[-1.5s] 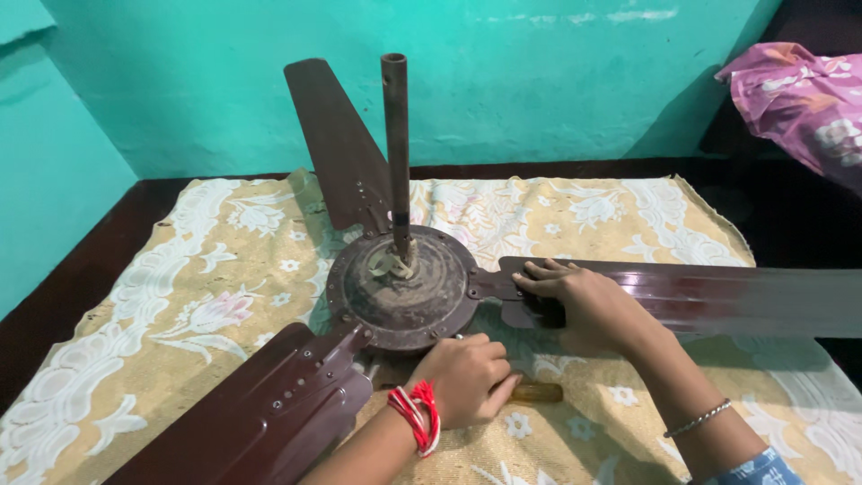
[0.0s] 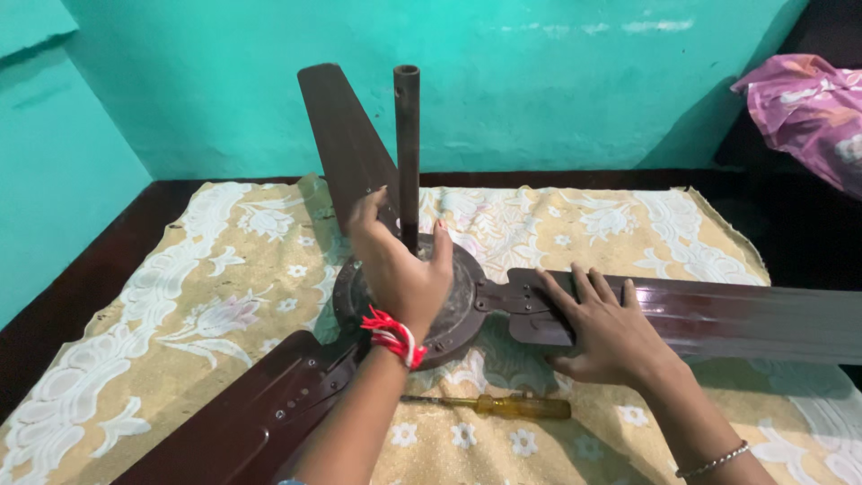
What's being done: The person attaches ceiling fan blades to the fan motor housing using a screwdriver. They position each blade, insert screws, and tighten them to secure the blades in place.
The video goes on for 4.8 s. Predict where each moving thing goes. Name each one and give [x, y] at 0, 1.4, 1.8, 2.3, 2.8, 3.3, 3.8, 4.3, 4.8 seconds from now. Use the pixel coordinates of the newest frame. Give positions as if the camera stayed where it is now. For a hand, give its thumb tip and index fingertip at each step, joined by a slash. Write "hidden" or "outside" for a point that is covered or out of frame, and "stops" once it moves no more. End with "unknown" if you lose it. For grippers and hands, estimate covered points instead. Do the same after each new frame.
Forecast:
yellow-handled screwdriver: [488, 404] [488, 404] [488, 404] [488, 404] [488, 404] [488, 404] [511, 416] [510, 345] [439, 229]
left hand: [439, 226]/[397, 201] [423, 250]/[404, 227] [425, 247]/[399, 226] [436, 245]/[391, 209] [444, 243]/[386, 202] [474, 274]/[490, 251] [507, 425]/[482, 404] [511, 362]/[502, 341] [447, 234]/[397, 174]
right hand: [555, 369]/[540, 268] [567, 343]/[526, 284] [517, 354]/[497, 328] [505, 413]/[509, 403] [524, 371]/[508, 374] [534, 318]/[522, 296] [534, 322]/[525, 303] [536, 323]/[526, 300] [493, 309]/[484, 295]

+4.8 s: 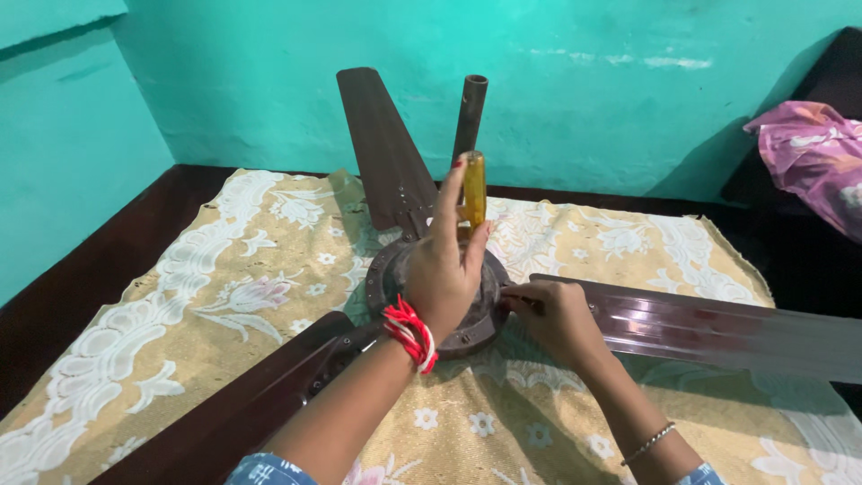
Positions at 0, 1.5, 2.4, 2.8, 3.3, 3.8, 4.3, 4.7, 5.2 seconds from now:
yellow-handled screwdriver: [475, 222] [511, 223] [525, 217] [525, 218] [524, 220] [531, 220] stops
left hand: [489, 225]/[454, 165] [528, 226]/[517, 153] [559, 188]/[560, 144] [565, 169]/[565, 133] [562, 160]/[558, 131] [577, 176]/[580, 138] [569, 172]/[569, 145] [571, 177]/[575, 139] [580, 183]/[576, 148]

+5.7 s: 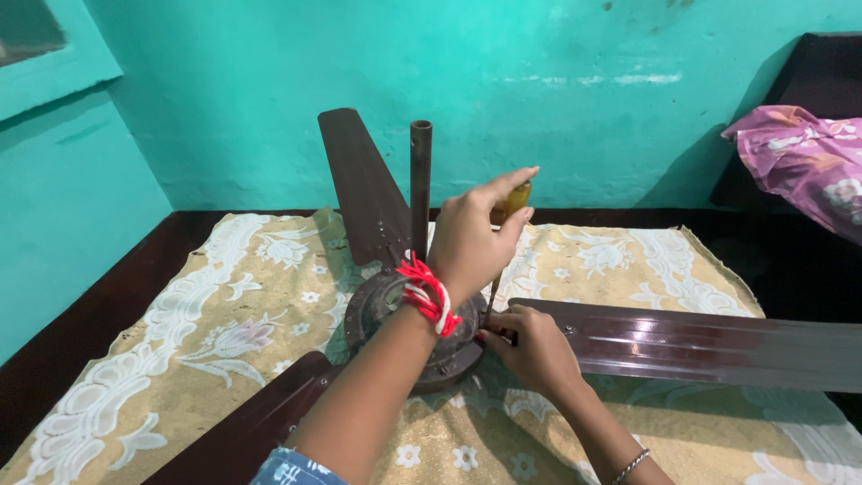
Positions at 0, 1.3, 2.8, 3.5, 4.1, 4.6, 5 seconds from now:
left hand: [532, 210]/[535, 167] [533, 213]/[531, 173] [520, 200]/[522, 177] [520, 208]/[524, 172] [524, 213]/[519, 182] [534, 212]/[538, 179] [531, 208]/[523, 185]

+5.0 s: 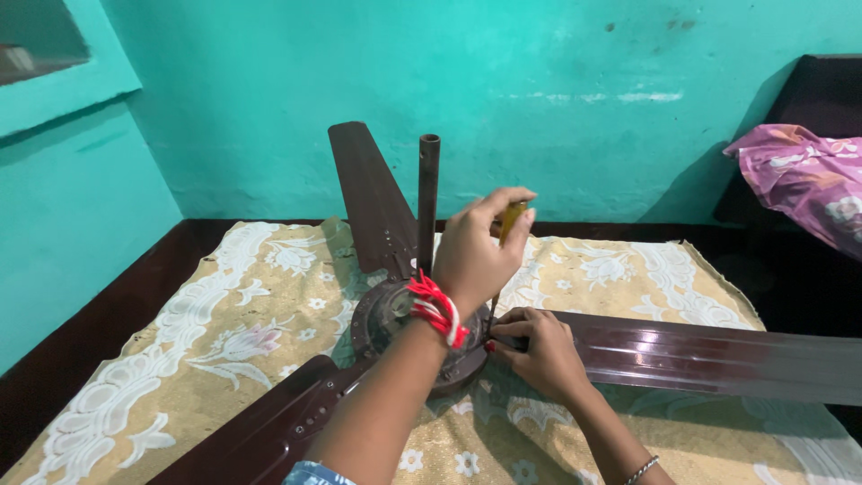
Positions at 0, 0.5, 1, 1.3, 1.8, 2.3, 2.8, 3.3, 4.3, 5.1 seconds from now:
yellow-handled screwdriver: [504, 264] [497, 262] [502, 263] [504, 265] [497, 265] [487, 269] [516, 269] [469, 265] [543, 275] [529, 307]
left hand: [536, 218]/[528, 196] [520, 218]/[517, 186] [530, 223]/[527, 187] [536, 221]/[538, 181] [526, 226]/[518, 185] [507, 220]/[502, 203] [561, 210]/[542, 258] [477, 198]/[490, 228] [551, 229]/[566, 237] [494, 378]/[481, 331]
right hand: [493, 348]/[493, 330] [492, 346]/[494, 332] [493, 347]/[495, 332] [493, 348]/[493, 332] [515, 396]/[503, 316] [519, 379]/[509, 313] [508, 369]/[508, 360] [512, 358]/[501, 346] [536, 288]/[571, 208] [539, 316]/[543, 305]

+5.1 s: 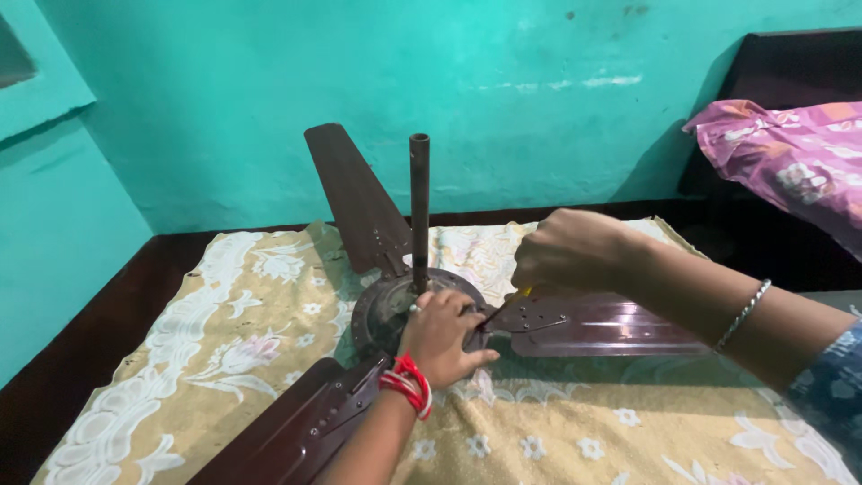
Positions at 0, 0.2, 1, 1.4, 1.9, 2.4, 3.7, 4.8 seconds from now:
left hand: [495, 359]/[479, 316] [498, 354]/[486, 319] [496, 353]/[487, 323] [495, 354]/[482, 323] [495, 352]/[483, 321] [493, 353]/[482, 322] [490, 354]/[481, 325] [505, 347]/[485, 292]
right hand: [535, 296]/[538, 285] [537, 291]/[538, 287] [553, 290]/[537, 289] [545, 290]/[533, 288] [542, 286]/[531, 285] [530, 286]/[526, 285] [531, 284]/[521, 286] [555, 296]/[526, 258]

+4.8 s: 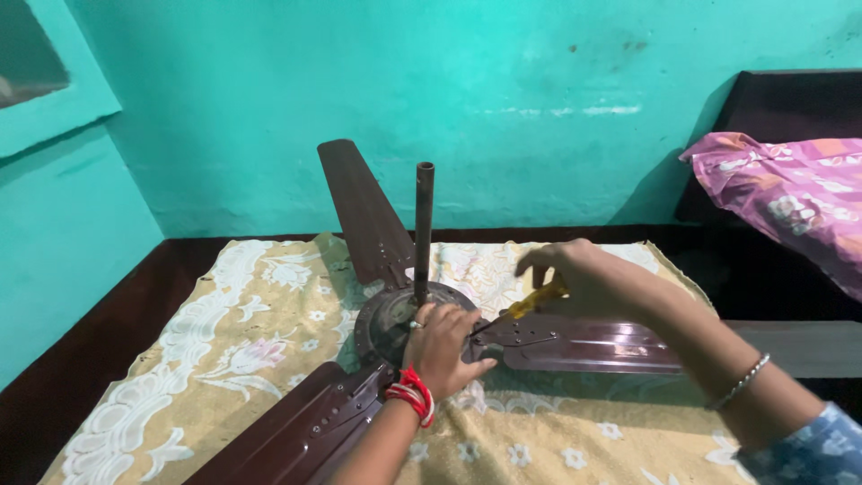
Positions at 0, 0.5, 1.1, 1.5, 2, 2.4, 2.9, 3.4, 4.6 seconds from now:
yellow-handled screwdriver: [519, 310] [473, 267] [475, 274] [480, 278] [475, 285] [473, 281] [459, 272] [437, 298] [494, 436]
left hand: [497, 357]/[479, 304] [490, 272]/[457, 208] [489, 275]/[467, 212] [494, 280]/[475, 218] [489, 283]/[469, 224] [492, 232]/[482, 242] [464, 216]/[465, 257] [406, 241]/[423, 277] [417, 445]/[378, 351]
right hand: [543, 309]/[517, 273] [508, 311]/[508, 284] [520, 373]/[494, 344] [520, 379]/[494, 344] [520, 375]/[494, 344] [516, 367]/[498, 344] [512, 368]/[489, 338] [491, 357]/[489, 329] [520, 417]/[505, 337]

